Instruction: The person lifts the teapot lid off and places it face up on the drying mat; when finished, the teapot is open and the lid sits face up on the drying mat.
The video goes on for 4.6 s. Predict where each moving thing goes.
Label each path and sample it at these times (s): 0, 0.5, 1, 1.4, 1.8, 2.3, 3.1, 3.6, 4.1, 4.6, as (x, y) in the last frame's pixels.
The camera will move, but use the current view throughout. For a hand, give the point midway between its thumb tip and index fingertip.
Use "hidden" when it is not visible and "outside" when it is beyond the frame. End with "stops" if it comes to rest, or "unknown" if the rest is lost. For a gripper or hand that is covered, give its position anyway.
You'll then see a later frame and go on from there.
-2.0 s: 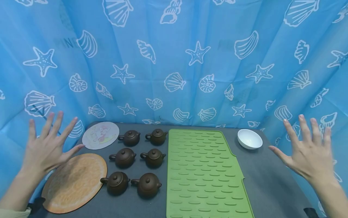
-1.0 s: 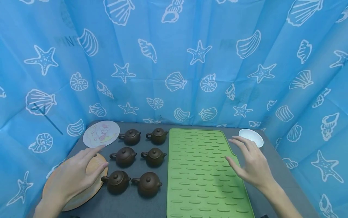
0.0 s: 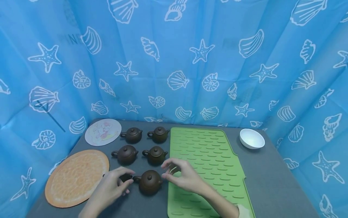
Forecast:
brown clay teapot lid: (150, 178) (149, 178) (149, 177) (163, 162) (173, 163) (178, 164) (178, 169) stops
left hand: (138, 178) (139, 177) (141, 177) (141, 177) (141, 177) (141, 177) (141, 177) (144, 171) (148, 156) (148, 148)
right hand: (165, 172) (151, 178) (152, 175) (168, 161) (175, 158) (181, 164) (180, 169) (179, 169) (178, 158) (163, 149)

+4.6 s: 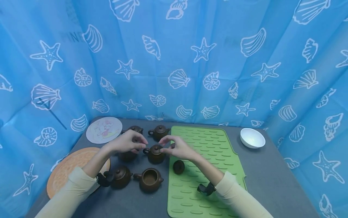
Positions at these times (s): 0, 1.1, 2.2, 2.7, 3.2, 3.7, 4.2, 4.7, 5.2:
brown clay teapot lid: (157, 150) (155, 149) (181, 149) (193, 157) (197, 165) (195, 168) stops
left hand: (149, 146) (150, 149) (150, 149) (150, 149) (150, 149) (150, 149) (150, 148) (151, 143) (154, 134)
right hand: (164, 148) (158, 147) (185, 146) (194, 158) (199, 166) (196, 170) (195, 169) (196, 159) (182, 138)

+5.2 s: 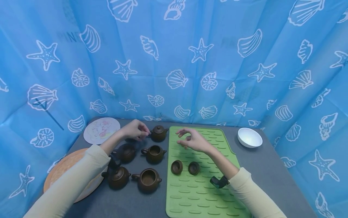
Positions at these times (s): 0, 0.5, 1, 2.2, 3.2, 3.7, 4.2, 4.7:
brown clay teapot lid: (158, 129) (158, 129) (157, 129) (165, 125) (202, 147) (209, 165) (209, 169) (209, 168)
right hand: (180, 138) (166, 129) (162, 128) (170, 124) (204, 147) (212, 164) (210, 170) (208, 169)

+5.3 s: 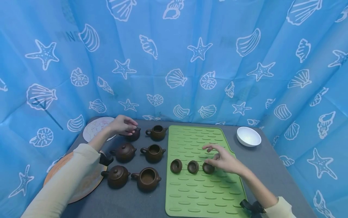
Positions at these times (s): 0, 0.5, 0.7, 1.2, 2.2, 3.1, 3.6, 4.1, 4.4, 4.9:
brown clay teapot lid: hidden (131, 129) (131, 129) (131, 129) (129, 130) (137, 121) (162, 126) (184, 134) (184, 139) (180, 146)
left hand: (140, 127) (129, 128) (127, 129) (124, 130) stops
right hand: (207, 155) (181, 139) (169, 132) (147, 124) (133, 128) (141, 120) (165, 123) (184, 134) (185, 141) (183, 145)

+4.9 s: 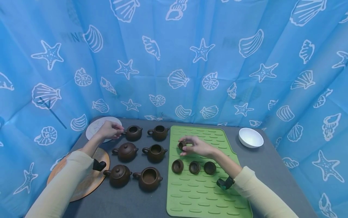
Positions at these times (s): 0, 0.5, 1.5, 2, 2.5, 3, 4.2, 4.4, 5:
brown clay teapot lid: (127, 148) (127, 148) (127, 148) (127, 148) (127, 148) (125, 148) (144, 140) (154, 138) (180, 136)
left hand: (126, 130) (126, 130) (121, 135) (119, 145) (119, 149) stops
right hand: (184, 145) (182, 147) (182, 143) (170, 137) (141, 138) (129, 145) (148, 137) (159, 134) (182, 136)

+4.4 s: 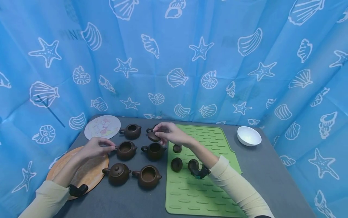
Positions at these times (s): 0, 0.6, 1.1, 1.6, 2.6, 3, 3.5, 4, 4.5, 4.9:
brown clay teapot lid: (153, 136) (179, 134) (190, 142) (191, 148) stops
left hand: (119, 147) (119, 147) (119, 147) (119, 147) (111, 152) (109, 169) stops
right hand: (158, 133) (181, 135) (193, 141) (195, 147) (192, 140) (177, 142) (152, 151) (125, 163) (119, 169) (119, 169)

